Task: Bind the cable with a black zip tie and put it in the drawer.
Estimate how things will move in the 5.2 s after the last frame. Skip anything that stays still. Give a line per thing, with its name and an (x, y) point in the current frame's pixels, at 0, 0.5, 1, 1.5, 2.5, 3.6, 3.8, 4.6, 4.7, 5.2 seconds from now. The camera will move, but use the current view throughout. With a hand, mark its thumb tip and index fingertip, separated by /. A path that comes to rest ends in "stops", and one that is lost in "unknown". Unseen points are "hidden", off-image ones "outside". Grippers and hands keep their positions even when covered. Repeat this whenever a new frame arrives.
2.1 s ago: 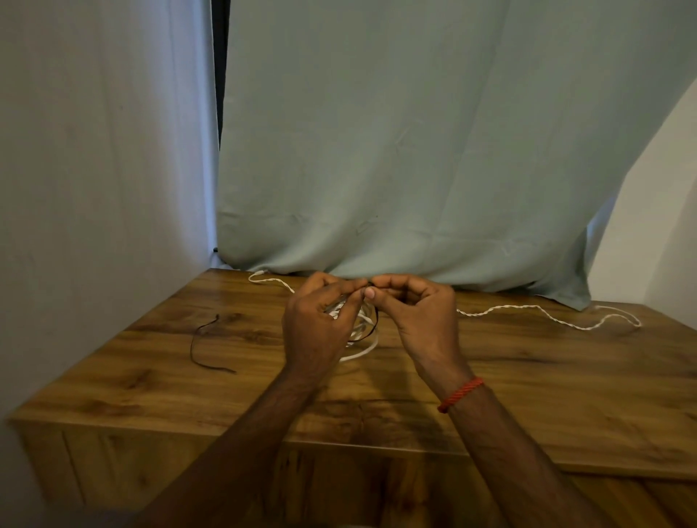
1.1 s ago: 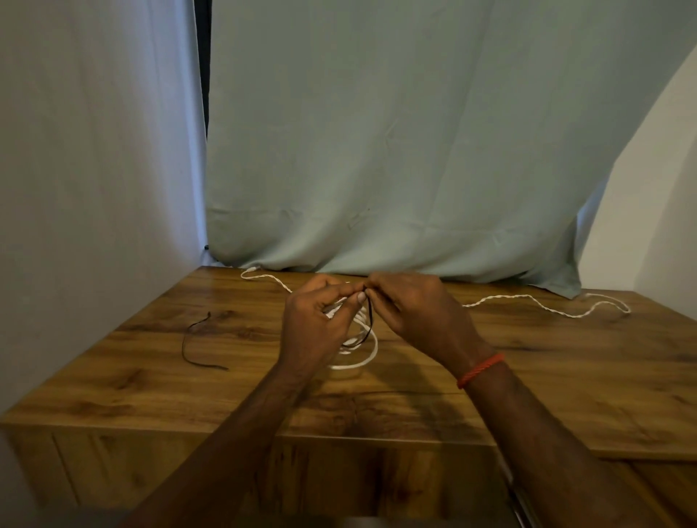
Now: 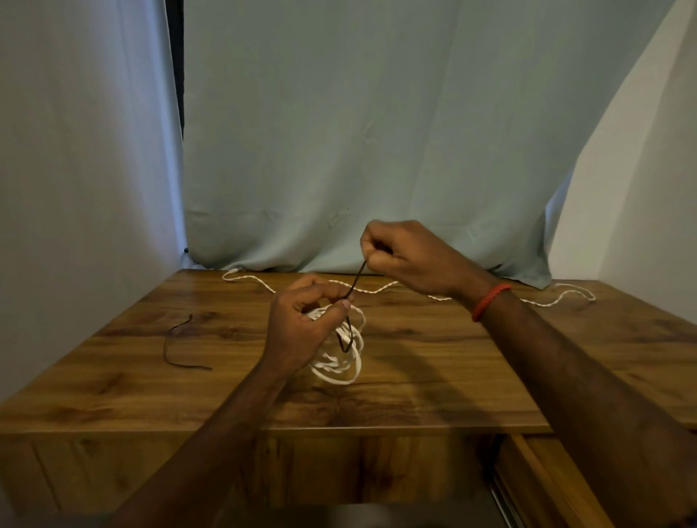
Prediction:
white twisted cable: (337, 347) (352, 330) (370, 337) (352, 335) (343, 323) (387, 342) (381, 342) (353, 311) (353, 309) (346, 317)
black zip tie: (347, 303) (380, 242) (386, 246) (327, 298) (343, 322) (376, 296) (361, 289) (346, 316) (344, 311) (343, 318)
left hand: (348, 300)/(350, 289) (341, 289)/(351, 293) (359, 293)/(372, 274) (331, 293)/(329, 321) (328, 281)/(322, 312) (385, 303)/(382, 295) (373, 299)/(367, 318) (342, 277)/(338, 300) (339, 279)/(337, 304) (335, 279)/(330, 303)
right hand: (367, 255)/(372, 260) (435, 161)/(441, 164) (422, 164)/(428, 166) (389, 213)/(396, 206) (352, 332)/(351, 358) (366, 247)/(359, 261) (367, 252)/(354, 275) (349, 310)/(343, 320) (350, 316)/(341, 320) (351, 330)/(358, 352)

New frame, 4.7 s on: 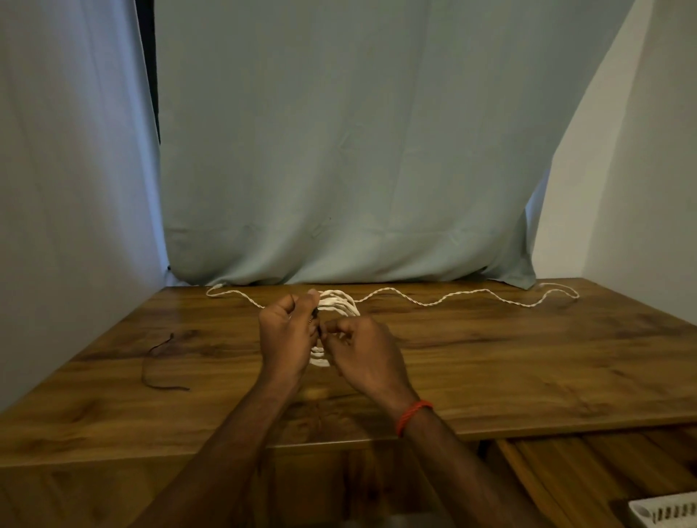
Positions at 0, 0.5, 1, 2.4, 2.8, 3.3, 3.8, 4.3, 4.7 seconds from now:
white twisted cable: (327, 322) (319, 330) (343, 333) (325, 337) (322, 343) (321, 346) (322, 356) (328, 369) (334, 375)
black zip tie: (318, 324) (315, 331) (343, 287) (317, 323) (316, 321) (318, 323) (321, 329) (332, 343) (339, 351)
left hand: (312, 292)/(310, 318) (307, 292)/(303, 317) (345, 299)/(324, 315) (303, 309)/(317, 312) (303, 309)/(312, 307) (305, 312)/(306, 305) (309, 320)/(314, 313) (320, 328)/(325, 325) (329, 337)/(334, 332)
right hand: (322, 329)/(316, 333) (322, 343)/(330, 366) (346, 262)/(336, 277) (324, 338)/(329, 358) (343, 314)/(345, 313) (334, 313)/(348, 301) (335, 330)/(329, 322) (338, 344)/(331, 332) (344, 353)/(339, 342)

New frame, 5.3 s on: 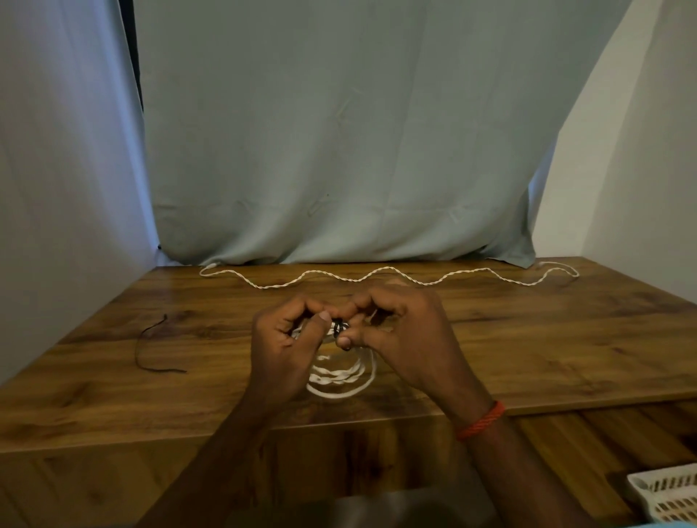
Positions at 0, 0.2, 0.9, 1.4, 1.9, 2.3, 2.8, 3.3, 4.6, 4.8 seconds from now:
white twisted cable: (339, 359) (341, 359) (366, 370) (419, 390) (437, 392) (442, 397) (426, 361) (416, 345) outside outside
black zip tie: (339, 329) (342, 335) (367, 330) (419, 351) (438, 356) (440, 349) (441, 333) (441, 319) hidden hidden
left hand: (326, 308)/(336, 314) (330, 312)/(337, 312) (355, 321)/(359, 327) (413, 351)/(404, 350) (420, 344)/(419, 346) (441, 339)/(425, 344) (380, 282)/(416, 305) (372, 317)/(405, 324) (654, 357)/(693, 402) outside
right hand: (337, 339)/(341, 314) (345, 338)/(348, 303) (361, 337)/(375, 326) (416, 353)/(417, 341) (429, 358)/(434, 343) (431, 349)/(435, 333) (436, 307)/(429, 298) (436, 310)/(426, 293) outside/(696, 376) outside

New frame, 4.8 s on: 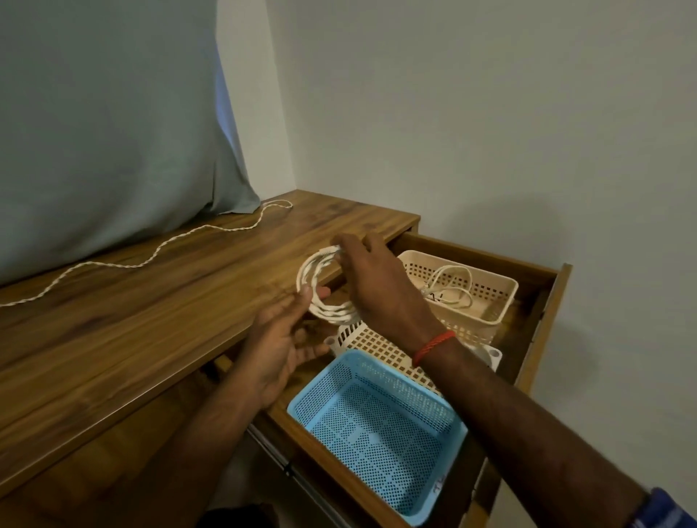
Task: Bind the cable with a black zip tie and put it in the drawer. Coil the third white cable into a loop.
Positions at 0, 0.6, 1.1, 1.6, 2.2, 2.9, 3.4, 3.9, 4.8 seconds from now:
white twisted cable: (328, 285) (392, 328) (400, 353) (407, 356) hidden hidden hidden hidden hidden
white twisted cable: (89, 262) (89, 262) (89, 262) (89, 262) (89, 262) (89, 262) (89, 262) (99, 262) (144, 262)
left hand: (309, 289)/(329, 295) (382, 322)/(371, 337) (394, 350)/(374, 350) (382, 326)/(363, 316) (203, 296)/(188, 267) outside outside outside outside
right hand: (338, 260)/(333, 238) (407, 306)/(407, 311) (421, 346)/(421, 341) (404, 331)/(406, 316) (186, 305)/(194, 272) outside outside outside outside

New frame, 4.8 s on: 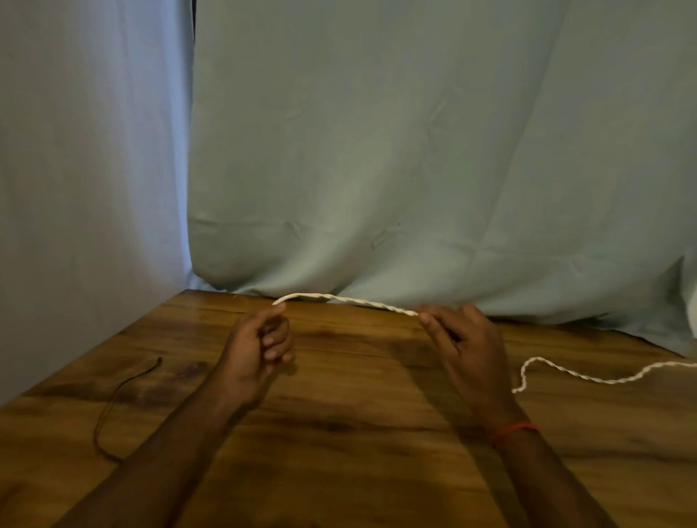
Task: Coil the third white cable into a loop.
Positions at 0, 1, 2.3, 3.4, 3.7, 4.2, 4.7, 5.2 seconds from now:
white twisted cable: (534, 360) (640, 471) (407, 341) (381, 337) (397, 334) (339, 306) (378, 312) (391, 348)
left hand: (285, 305)/(271, 332) (395, 332)/(415, 357) (398, 327)/(400, 359) (390, 325)/(399, 337) (394, 306)/(413, 351) (314, 267)/(334, 277) (382, 306)/(403, 322) (417, 339)/(399, 357)
right hand: (427, 313)/(419, 306) (421, 319)/(427, 321) (413, 333)/(423, 327) (395, 347)/(390, 339) (428, 317)/(454, 333) (416, 361)/(427, 354) (380, 343)/(378, 350) (438, 325)/(442, 303)

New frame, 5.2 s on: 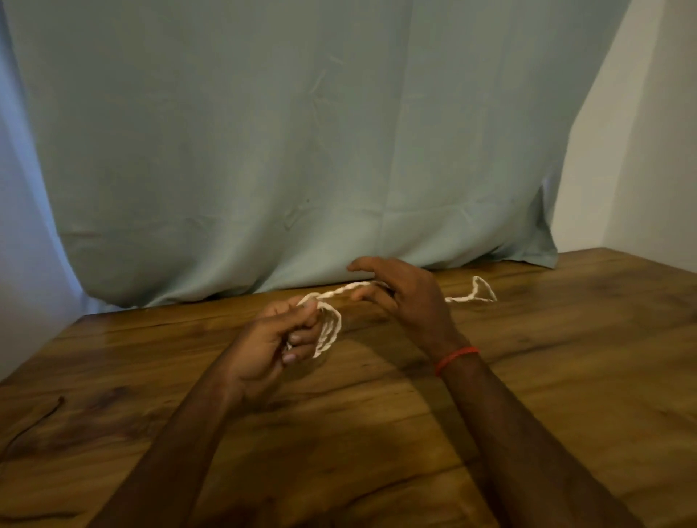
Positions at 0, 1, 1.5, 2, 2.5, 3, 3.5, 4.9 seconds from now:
white twisted cable: (323, 321) (316, 309) (322, 318) (233, 288) (319, 305) (317, 314) (301, 314) (299, 303)
left hand: (328, 302)/(316, 324) (329, 309)/(336, 318) (332, 308)/(337, 332) (195, 263)/(225, 261) (337, 311)/(340, 313) (302, 284)/(324, 322) (246, 273)/(295, 308) (294, 287)/(303, 286)
right hand: (350, 287)/(351, 266) (333, 305)/(327, 307) (346, 295)/(369, 279) (327, 355)/(335, 351) (320, 357)/(327, 382) (351, 280)/(351, 289) (345, 283)/(345, 273) (296, 312)/(307, 304)

